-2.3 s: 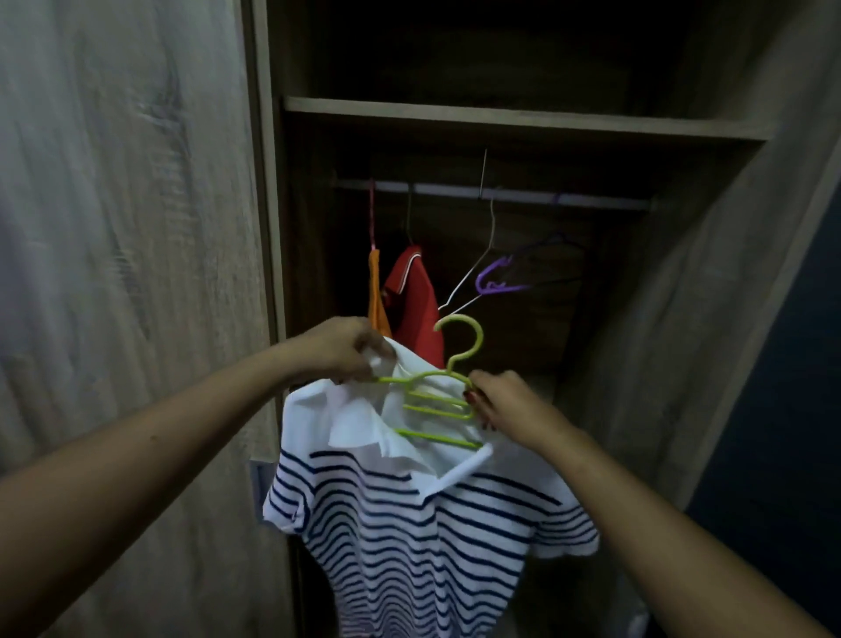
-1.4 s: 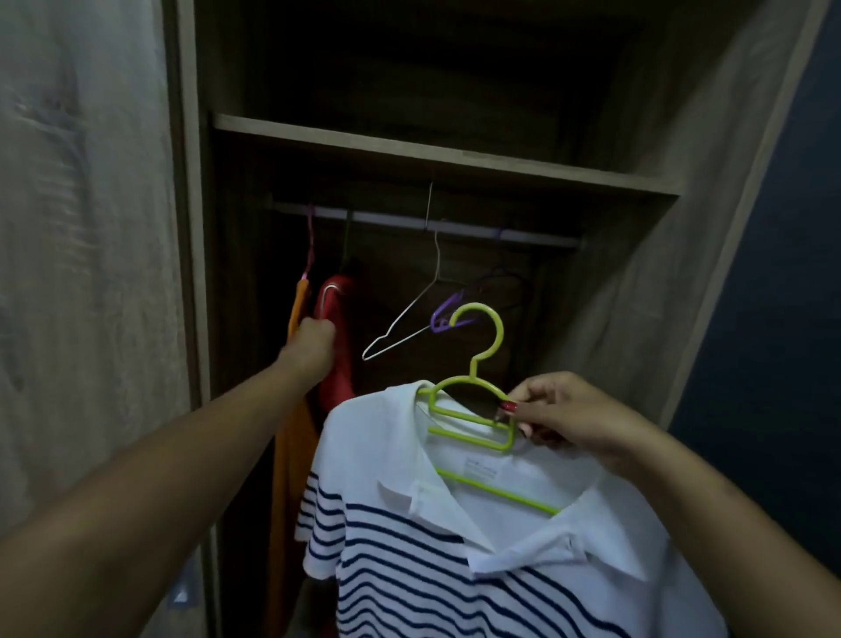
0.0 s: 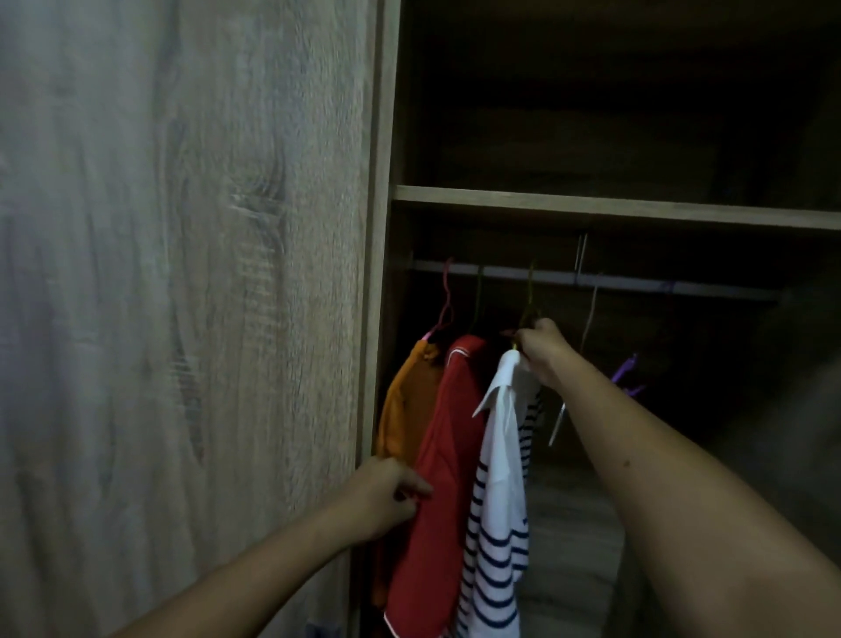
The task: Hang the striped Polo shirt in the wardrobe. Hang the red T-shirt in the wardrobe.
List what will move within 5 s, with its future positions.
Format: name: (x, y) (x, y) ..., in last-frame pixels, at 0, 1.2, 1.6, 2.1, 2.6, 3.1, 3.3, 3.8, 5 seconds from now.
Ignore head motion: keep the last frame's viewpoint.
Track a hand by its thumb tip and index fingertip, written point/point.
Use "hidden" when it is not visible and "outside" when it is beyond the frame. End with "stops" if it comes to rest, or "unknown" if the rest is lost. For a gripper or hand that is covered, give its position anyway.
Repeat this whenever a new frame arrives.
white and navy striped polo shirt: (499, 500) hidden hidden hidden hidden hidden hidden hidden (837, 582)
left hand: (413, 502)/(438, 483) outside outside unknown
right hand: (506, 337)/(508, 327) outside outside outside outside outside outside outside (600, 529)/(619, 529)

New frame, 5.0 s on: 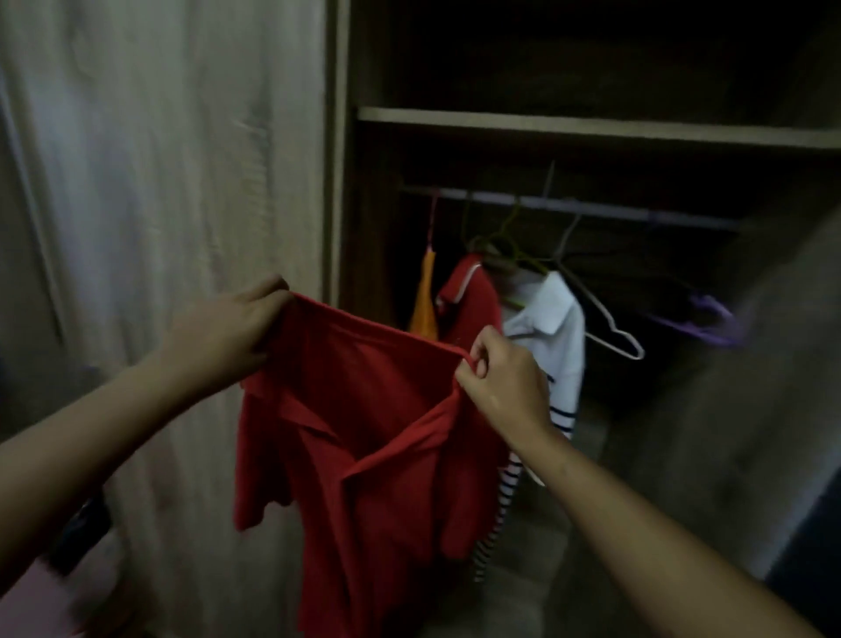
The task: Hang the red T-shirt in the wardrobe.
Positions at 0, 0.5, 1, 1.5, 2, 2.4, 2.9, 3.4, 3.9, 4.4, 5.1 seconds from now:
red collared T-shirt with yellow trim: (374, 480) (482, 446) (442, 436) (459, 450) (500, 488) (501, 485) (499, 513) (572, 530) (654, 533) (654, 446) (638, 431)
white wire hanger: (568, 276) (571, 265) (557, 268) (554, 312) (615, 347) (554, 347) (535, 393) (612, 350) (704, 346) (693, 266) (669, 280)
left hand: (259, 354)/(281, 308) (453, 312)/(469, 283) (456, 323)/(467, 300) (475, 325)/(482, 302) (499, 346)/(508, 326) (492, 333)/(513, 314) (445, 346)/(476, 333) (506, 332)/(521, 331) (514, 324)/(513, 321) (533, 297)/(533, 301) (548, 299)/(551, 295)
right hand: (464, 362)/(477, 362) (616, 324)/(608, 317) (588, 313)/(586, 295) (570, 359)/(570, 358) (639, 342)/(625, 341) (581, 346)/(566, 363) (531, 379)/(539, 400) (616, 324)/(602, 333) (720, 319)/(710, 331) (702, 277)/(685, 262) (671, 287)/(674, 287)

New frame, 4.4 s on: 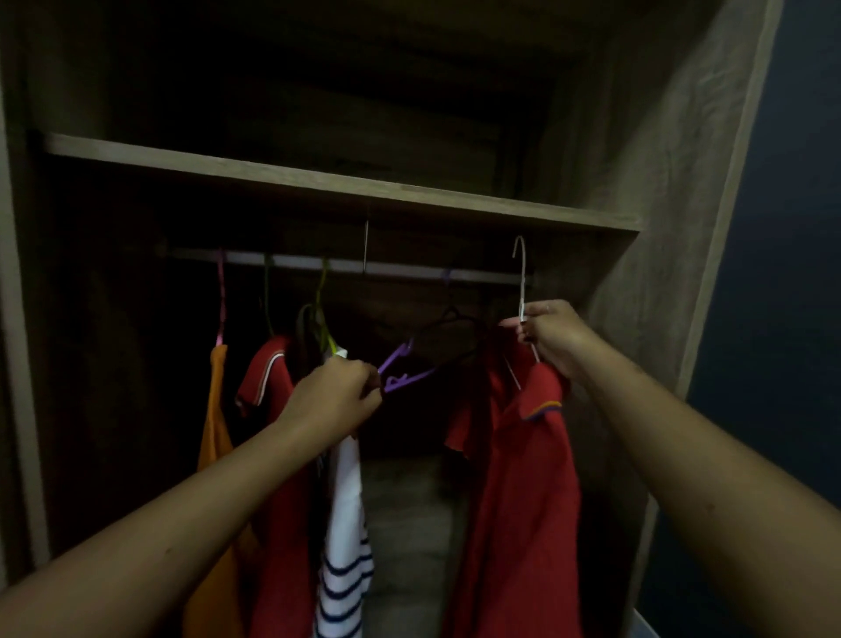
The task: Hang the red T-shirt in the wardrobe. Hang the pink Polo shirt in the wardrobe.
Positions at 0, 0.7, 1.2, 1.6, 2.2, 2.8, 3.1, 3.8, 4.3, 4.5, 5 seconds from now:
red collared T-shirt with yellow trim: (523, 520) (503, 486) (605, 585) stops
white wire hanger: (522, 332) (493, 337) hidden hidden hidden hidden hidden hidden hidden hidden (520, 354)
left hand: (377, 389)/(377, 392) (392, 385)/(394, 378) (322, 422)/(331, 411) outside unknown
right hand: (528, 339)/(509, 325) (494, 343)/(494, 341) (433, 307)/(419, 296) outside unknown

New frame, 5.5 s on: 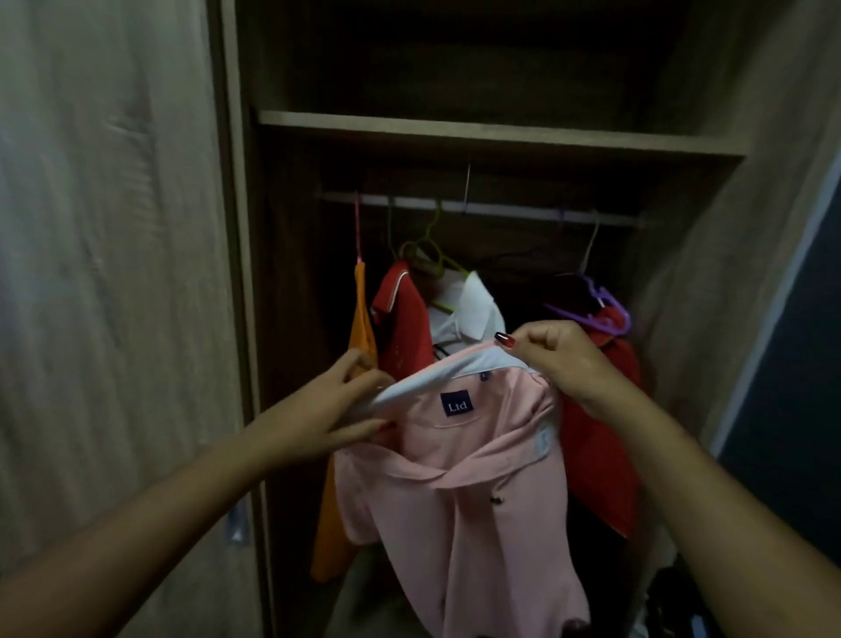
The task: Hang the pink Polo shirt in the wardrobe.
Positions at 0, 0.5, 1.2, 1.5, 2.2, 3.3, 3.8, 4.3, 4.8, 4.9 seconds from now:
pink polo shirt: (467, 513) (436, 489) (349, 486) (370, 488) (375, 529) (443, 558) (502, 559) (542, 556) (543, 473) (525, 436)
purple plastic hanger: (581, 300) (561, 281) (545, 291) (520, 374) (429, 405) (471, 402) (517, 387) (513, 376) (522, 304) (511, 281)
left hand: (385, 408)/(388, 387) (422, 351)/(422, 338) (356, 380)/(378, 358) (338, 384)/(385, 344) (352, 377)/(389, 347) (373, 396)/(381, 395) (426, 342)/(416, 367) (433, 345)/(442, 368) (407, 352)/(406, 340) (404, 355)/(405, 343)
right hand: (503, 340)/(512, 362) (562, 312)/(561, 318) (553, 343)/(567, 320) (539, 399)/(535, 394) (466, 423)/(456, 428) (502, 403)/(492, 403) (571, 427)/(548, 423) (582, 418)/(558, 410) (562, 310)/(546, 317) (542, 292)/(532, 300)

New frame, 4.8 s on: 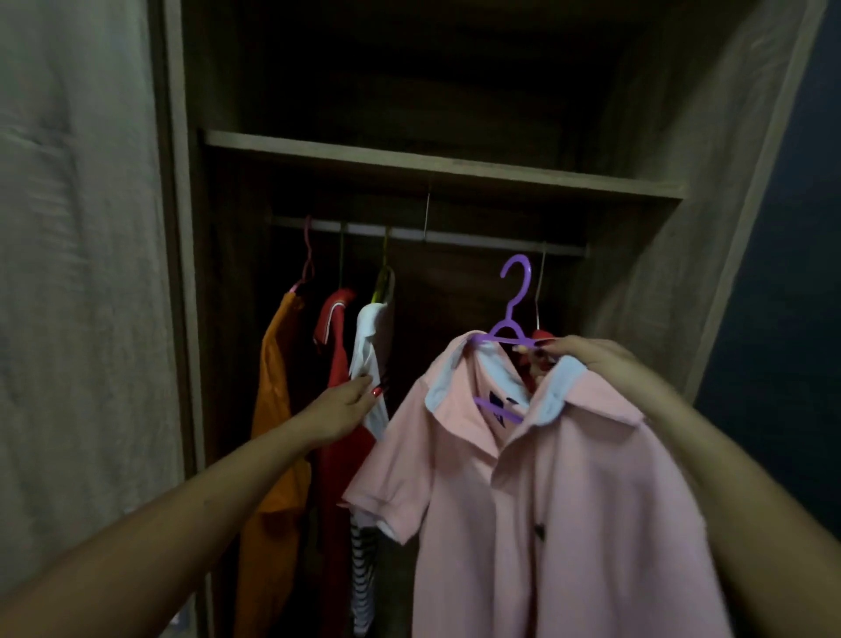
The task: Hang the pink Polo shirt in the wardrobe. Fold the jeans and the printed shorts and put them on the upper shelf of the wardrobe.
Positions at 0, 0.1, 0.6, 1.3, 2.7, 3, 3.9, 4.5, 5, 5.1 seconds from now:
pink polo shirt: (539, 520) (515, 480) (448, 438) (464, 454) hidden hidden hidden hidden hidden hidden
purple plastic hanger: (506, 342) (492, 318) (478, 255) (477, 252) hidden hidden hidden hidden hidden hidden
left hand: (376, 389)/(372, 375) (372, 392)/(371, 378) (369, 374)/(375, 359) (360, 404)/(366, 389) outside outside outside unknown
right hand: (541, 345)/(527, 353) (518, 327)/(511, 335) (472, 295)/(463, 290) (447, 347)/(440, 321) outside outside outside outside outside outside

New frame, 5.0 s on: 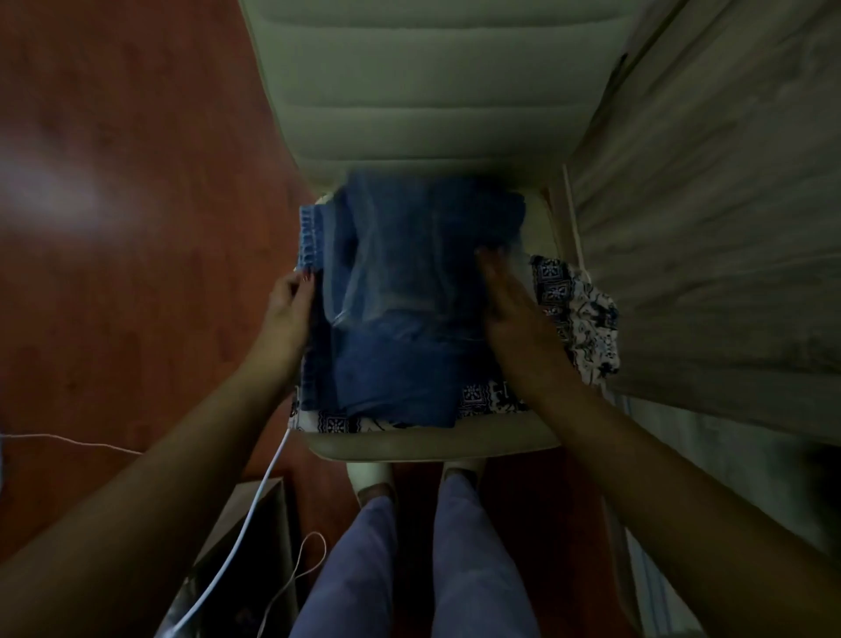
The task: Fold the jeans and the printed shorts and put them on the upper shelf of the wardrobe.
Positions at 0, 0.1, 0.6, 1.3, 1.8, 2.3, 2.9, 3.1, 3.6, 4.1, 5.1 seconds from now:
black and white printed shorts: (565, 329) (565, 329) (565, 329) (565, 329) (565, 329) (565, 329) (565, 329) (565, 329) (576, 322) (628, 302) outside
left hand: (310, 270)/(331, 276) (287, 255)/(330, 270) (329, 297)/(334, 299) (354, 293)/(305, 298) (362, 301)/(346, 305) (359, 299)/(321, 300) (308, 294)/(289, 291) (368, 307)/(336, 256) (442, 336)/(410, 278) (470, 372)/(454, 281) (458, 385)/(451, 310)
right hand: (490, 307)/(467, 271) (477, 324)/(458, 296) (468, 360)/(463, 321) (502, 313)/(515, 305) (514, 279)/(482, 296) (495, 297)/(496, 284) (521, 322)/(524, 322) (565, 344)/(587, 363) (564, 320)/(543, 324) (605, 289)/(595, 287) outside

